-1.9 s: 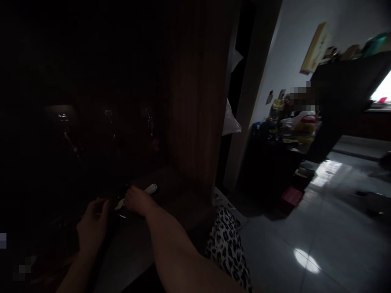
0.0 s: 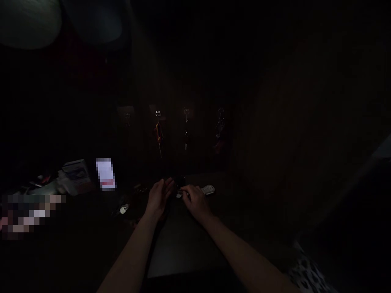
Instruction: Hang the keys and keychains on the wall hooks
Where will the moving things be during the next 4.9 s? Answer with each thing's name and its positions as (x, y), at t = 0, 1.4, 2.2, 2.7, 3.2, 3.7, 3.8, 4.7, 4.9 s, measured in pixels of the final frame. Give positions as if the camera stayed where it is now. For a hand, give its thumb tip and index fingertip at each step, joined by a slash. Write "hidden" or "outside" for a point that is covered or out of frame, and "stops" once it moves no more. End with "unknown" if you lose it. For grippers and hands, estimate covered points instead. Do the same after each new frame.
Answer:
small reddish keychain: (169, 189) (160, 178) (161, 125) (158, 131) stops
bunch of metal keys on a ring: hidden hidden hidden hidden (151, 192) (151, 192) (151, 192) (158, 189) (171, 196)
left hand: (164, 179)/(165, 182) (164, 172)/(164, 170) (162, 119)/(160, 117) (158, 122)/(156, 121) (153, 157)/(153, 154) (128, 188)/(129, 183) (123, 191)/(125, 186) (150, 193)/(153, 187) (164, 202)/(169, 195)
right hand: (184, 192)/(180, 191) (188, 187)/(186, 185) (189, 188)/(186, 185) (189, 188)/(185, 186) (190, 188)/(186, 186) (189, 188)/(186, 187) (189, 188)/(186, 187) (187, 189)/(183, 186) (178, 200)/(174, 189)

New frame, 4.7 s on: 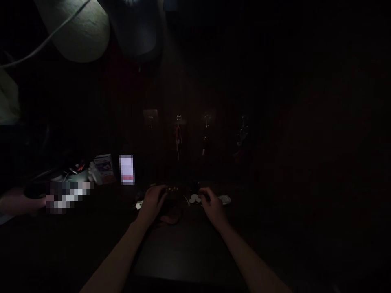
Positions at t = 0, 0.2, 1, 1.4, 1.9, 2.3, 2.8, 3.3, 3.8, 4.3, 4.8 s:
bunch of metal keys on a ring: (173, 191) (187, 200) (202, 200) (193, 201) (181, 204) (179, 202) (179, 203) (179, 202) (177, 200) (188, 155) (186, 140)
left hand: (165, 194)/(168, 188) (178, 204)/(183, 199) (172, 197)/(175, 194) (186, 209)/(189, 196) (179, 196)/(185, 195) (173, 191)/(184, 193) (177, 201)/(181, 189) (179, 206)/(181, 189) (178, 193)/(178, 190) (189, 143)/(190, 142) (179, 120)/(180, 118)
right hand: (202, 196)/(198, 192) (192, 206)/(189, 193) (206, 190)/(208, 186) (198, 199)/(196, 193) (203, 190)/(203, 189) (205, 189)/(205, 190) (202, 191)/(202, 190) (201, 192)/(202, 190) (198, 195)/(198, 190) (198, 198)/(201, 182) (199, 198)/(197, 185)

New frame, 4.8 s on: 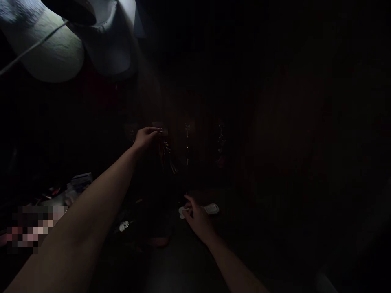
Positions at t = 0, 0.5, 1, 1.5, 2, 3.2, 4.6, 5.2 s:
red-brown strap keychain: (156, 241) (156, 241) (156, 241) (156, 241) (154, 244) (172, 200) (171, 196) (160, 187)
left hand: (159, 133)/(160, 131) (157, 149)/(156, 148) (161, 159)/(160, 161) (158, 193)/(159, 189) (154, 247)/(158, 233) (167, 191)/(168, 192) (164, 189)/(167, 191) (163, 184)/(163, 185)
right hand: (185, 211)/(183, 196) (185, 211)/(182, 198) (185, 212)/(181, 200) (184, 212)/(181, 201) (185, 212)/(181, 201) (188, 200)/(182, 198) (187, 202)/(185, 199) (188, 206)/(183, 203)

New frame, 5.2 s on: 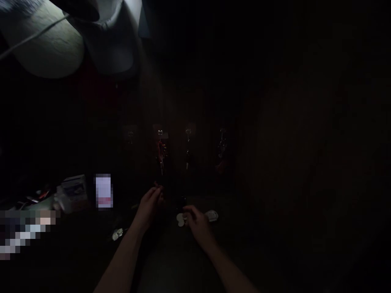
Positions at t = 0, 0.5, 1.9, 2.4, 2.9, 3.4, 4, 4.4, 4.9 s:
red-brown strap keychain: (159, 194) (162, 156) (160, 149) (160, 156) stops
black car key fob: (181, 203) (181, 203) (181, 203) (181, 203) (181, 203) (181, 203) (184, 213) (186, 213) (184, 211)
keychain with white Mickey charm and tag: (194, 218) (194, 218) (194, 218) (194, 218) (194, 218) (194, 218) (193, 224) (193, 225) (189, 228)
left hand: (162, 190)/(162, 190) (167, 147)/(166, 151) (157, 149)/(163, 139) (157, 161)/(157, 143) (168, 211)/(170, 195) (184, 223)/(184, 208) (183, 221)/(181, 223) (181, 223)/(183, 212) (181, 212)/(178, 205)
right hand: (187, 214)/(182, 210) (188, 214)/(182, 211) (197, 209)/(191, 207) (219, 206)/(215, 202) (217, 205)/(213, 202) (203, 208)/(199, 202) (203, 210)/(199, 206) (203, 211)/(198, 206) (191, 215)/(188, 206)

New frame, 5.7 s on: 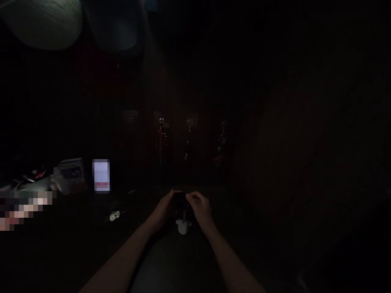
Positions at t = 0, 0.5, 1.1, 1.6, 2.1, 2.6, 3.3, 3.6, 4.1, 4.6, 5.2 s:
black car key fob: (181, 202) (185, 203) (176, 206) (171, 203) (186, 162) (189, 138) (189, 143) stops
keychain with white Mickey charm and tag: (185, 221) (188, 222) (186, 216) (186, 216) (186, 216) (186, 216) (186, 216) (186, 216) (186, 216) (188, 214) (186, 204)
left hand: (174, 189)/(182, 193) (179, 195)/(184, 192) (169, 186)/(174, 202) (166, 184)/(171, 202) (164, 182)/(172, 194) (166, 184)/(172, 194) (166, 185)/(172, 194) (167, 185)/(172, 194) (174, 191)/(176, 198) (182, 212)/(188, 205) (180, 196)/(180, 197)
right hand: (187, 194)/(187, 200) (190, 192)/(189, 197) (182, 201)/(178, 200) (179, 197)/(177, 195) (192, 154)/(191, 152) (194, 128)/(193, 127) (195, 145)/(194, 144) (197, 167)/(195, 165) (195, 207)/(192, 202) (197, 217)/(194, 206) (192, 209)/(190, 197)

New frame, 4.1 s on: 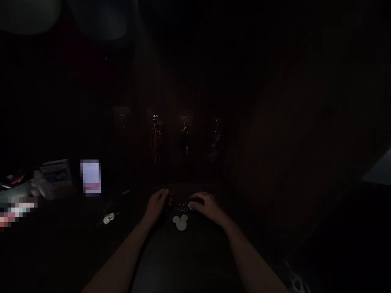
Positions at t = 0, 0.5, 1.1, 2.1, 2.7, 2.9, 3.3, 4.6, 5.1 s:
keychain with white Mickey charm and tag: (184, 212) (185, 211) (183, 201) (183, 203) (181, 208) (186, 203) (188, 164) (185, 145) (185, 145)
left hand: (170, 190)/(172, 196) (179, 209)/(184, 202) (176, 194)/(176, 194) (181, 196)/(179, 197) (179, 193)/(180, 197) (175, 191)/(177, 195) (170, 188)/(173, 193) (167, 186)/(171, 192) (167, 186)/(171, 191)
right hand: (191, 204)/(188, 199) (193, 213)/(190, 203) (188, 205)/(186, 194) (186, 193)/(186, 198) (184, 195)/(183, 200) (188, 187)/(186, 191) (193, 149)/(191, 154) (192, 144)/(190, 142) (192, 180)/(188, 178)

